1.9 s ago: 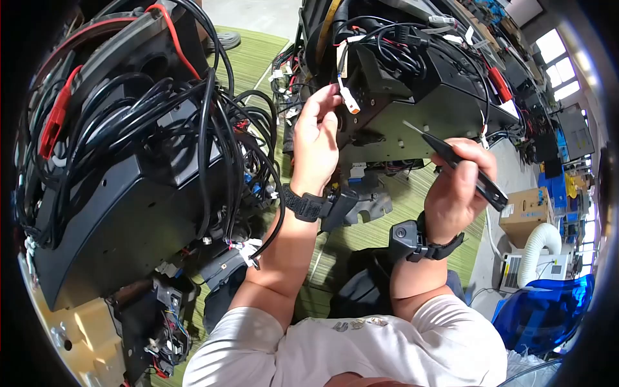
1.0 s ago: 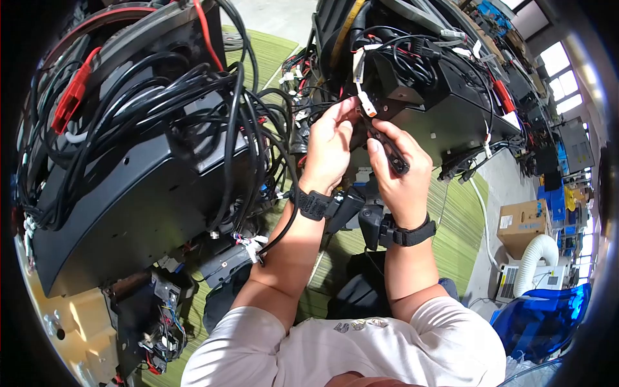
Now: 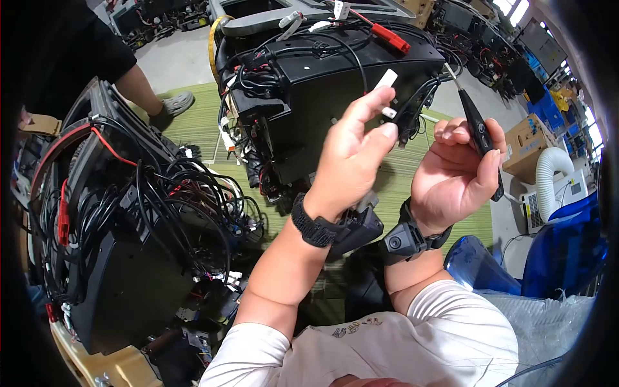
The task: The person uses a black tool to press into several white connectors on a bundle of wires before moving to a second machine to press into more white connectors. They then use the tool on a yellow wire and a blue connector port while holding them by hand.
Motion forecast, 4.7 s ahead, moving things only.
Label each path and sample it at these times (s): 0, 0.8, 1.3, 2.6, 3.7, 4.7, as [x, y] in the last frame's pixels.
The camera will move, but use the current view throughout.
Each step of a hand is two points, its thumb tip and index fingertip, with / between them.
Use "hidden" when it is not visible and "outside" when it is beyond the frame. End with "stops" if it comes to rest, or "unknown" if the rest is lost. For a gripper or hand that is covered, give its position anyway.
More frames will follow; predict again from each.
black pen-shaped tester screwdriver: [478, 131] [352, 183] [355, 178] [427, 142] [392, 150] [441, 88]
white connector with white label tag: [388, 111] [291, 144] [292, 144] [364, 121] stops
left hand: [390, 129]/[386, 91] [270, 155]/[274, 119] [271, 154]/[274, 120] [186, 157]/[184, 143] [215, 140]/[226, 139] unknown
right hand: [498, 159]/[488, 117] [351, 194]/[349, 160] [340, 184]/[344, 154] [469, 170]/[434, 119] [429, 164]/[409, 123] [456, 92]/[445, 78]

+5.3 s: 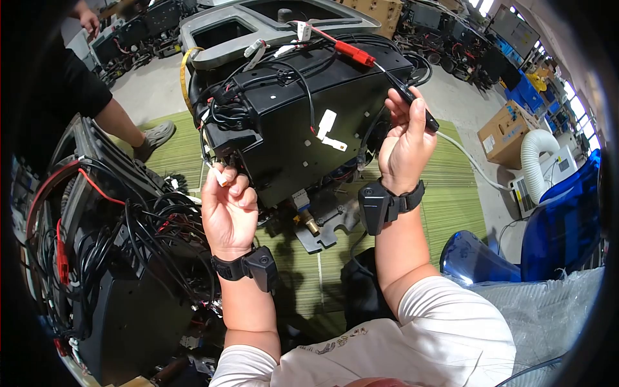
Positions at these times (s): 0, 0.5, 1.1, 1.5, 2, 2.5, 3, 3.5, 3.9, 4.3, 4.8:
black pen-shaped tester screwdriver: [406, 97] [410, 97] [247, 208] [248, 204] [255, 213] [352, 121] [295, 175] [357, 166] [325, 204] [315, 210] [286, 220]
white connector with orange tip: [220, 176] [206, 177] [197, 182] stops
white connector with white label tag: [335, 144] [335, 144] [335, 144] [335, 144] [335, 144] [335, 144] [293, 147] [267, 157] [269, 157] [273, 157] [267, 156]
left hand: [208, 173]/[216, 168] [201, 178]/[210, 165] [191, 178]/[199, 175] [194, 179]/[203, 171] [197, 178]/[207, 166] [277, 196]/[295, 155] [256, 202]/[284, 153] [214, 192]/[250, 143] [213, 194]/[249, 142] [215, 201]/[252, 143] [211, 203]/[243, 143]
right hand: [422, 102]/[412, 88] [432, 117]/[413, 94] [246, 215]/[249, 184] [242, 209]/[244, 188] [252, 213]/[245, 196] [389, 130]/[368, 113] [326, 168]/[302, 151] [370, 162]/[363, 139] [332, 206]/[327, 182] [318, 219]/[318, 189] [282, 235]/[262, 237]

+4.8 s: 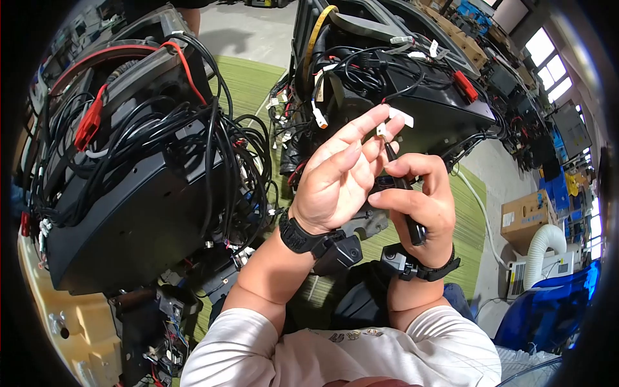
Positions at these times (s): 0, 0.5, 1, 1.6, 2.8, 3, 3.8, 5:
black pen-shaped tester screwdriver: [403, 189] [502, 209] [368, 172] [363, 167] [486, 189] [505, 206] [537, 220] [514, 163]
white connector with white label tag: [383, 132] [441, 145] stops
left hand: [354, 141]/[382, 109] [307, 125]/[332, 126] [303, 112]/[324, 113] [316, 114]/[328, 114] [328, 229]/[329, 230] [338, 229]/[340, 230] [379, 224]/[380, 225] [382, 201]/[386, 202]
right hand: [383, 202]/[380, 194] [501, 227]/[511, 221] [356, 181]/[373, 174] [348, 167]/[355, 164] [528, 226]/[513, 189] [534, 238]/[526, 209] [552, 245]/[549, 225] [529, 175]/[519, 162]

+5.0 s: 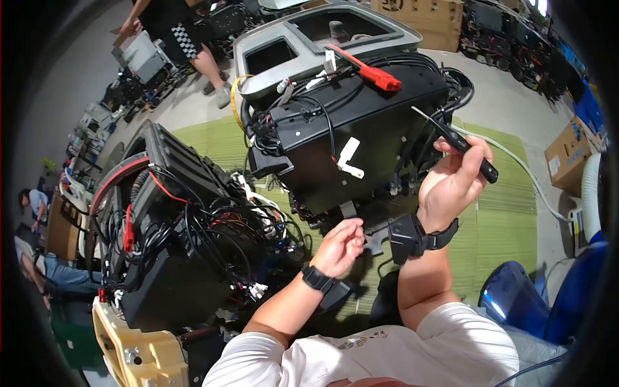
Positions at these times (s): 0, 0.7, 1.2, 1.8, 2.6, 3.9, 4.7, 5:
black pen-shaped tester screwdriver: [458, 144] [434, 127] [439, 125] [477, 165] [380, 258] [243, 313] stops
bunch of white connectors on black cables: [256, 290] [256, 290] [256, 290] [256, 290] [263, 289] [243, 322] [240, 311] [239, 314]
left hand: [351, 225]/[358, 224] [332, 276]/[332, 273] [341, 275]/[342, 271] [330, 271]/[330, 266] [240, 288]/[254, 278] [225, 320]/[235, 309] [218, 305]/[227, 302] [216, 307]/[226, 303]
right hand: [486, 150]/[470, 137] [420, 119]/[434, 119] [434, 119]/[441, 118] [472, 148]/[457, 130] [390, 295]/[377, 273] [241, 319]/[245, 302] [240, 324]/[241, 313] [238, 318]/[241, 307]

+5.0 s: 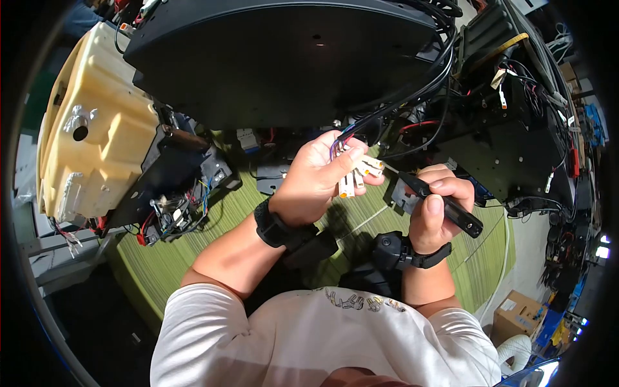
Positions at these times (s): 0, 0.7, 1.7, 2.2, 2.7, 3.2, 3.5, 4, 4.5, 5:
black pen-shaped tester screwdriver: [435, 200] [441, 187] [437, 186] [458, 199] [449, 209] [443, 211] [441, 201] [431, 214] [417, 208] [428, 220]
bunch of white connectors on black cables: [357, 173] [368, 176] [373, 170] [369, 172] [371, 172] [372, 173] [374, 176] [362, 159] [364, 162] [360, 156]
left hand: [356, 141]/[363, 147] [376, 147]/[380, 156] [380, 145]/[384, 167] [373, 149]/[386, 140] [381, 164]/[390, 136] [381, 165]/[392, 137] [382, 170]/[396, 141] [363, 150]/[371, 122] [363, 152]/[372, 124] [361, 158]/[368, 123]
right hand: [428, 197]/[437, 186] [430, 180]/[437, 172] [428, 183]/[429, 173] [463, 195]/[460, 187] [450, 207]/[448, 196] [433, 207]/[436, 196] [430, 196]/[436, 184] [419, 213]/[427, 200] [397, 199]/[409, 192] [418, 218]/[426, 205]

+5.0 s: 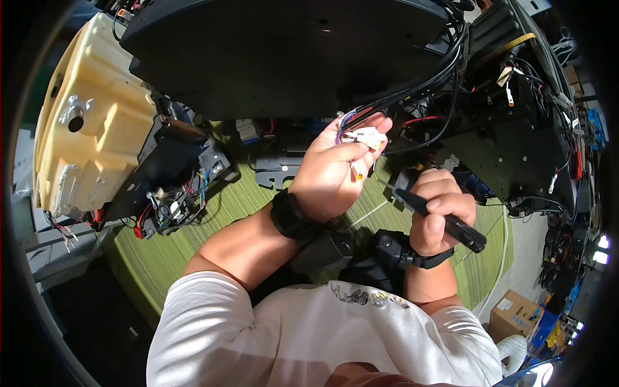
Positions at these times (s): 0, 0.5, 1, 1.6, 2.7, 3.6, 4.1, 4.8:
black pen-shaped tester screwdriver: [435, 217] [417, 210] [436, 196] [443, 190] [458, 182] [446, 176] [449, 181] [460, 183]
bunch of white connectors on black cables: [364, 149] [366, 152] [376, 152] [381, 154] [377, 153] [384, 165] [382, 161] [375, 152]
left hand: [365, 151]/[373, 115] [363, 150]/[373, 115] [350, 134]/[388, 114] [377, 142]/[390, 112] [371, 135]/[385, 112] [384, 148]/[400, 131] [377, 142]/[395, 124] [374, 144]/[386, 114]
right hand: [426, 214]/[433, 201] [395, 203]/[407, 192] [419, 187]/[428, 179] [426, 179]/[434, 173] [452, 176]/[455, 168] [428, 165]/[435, 159] [440, 175]/[442, 165] [447, 174]/[448, 167]

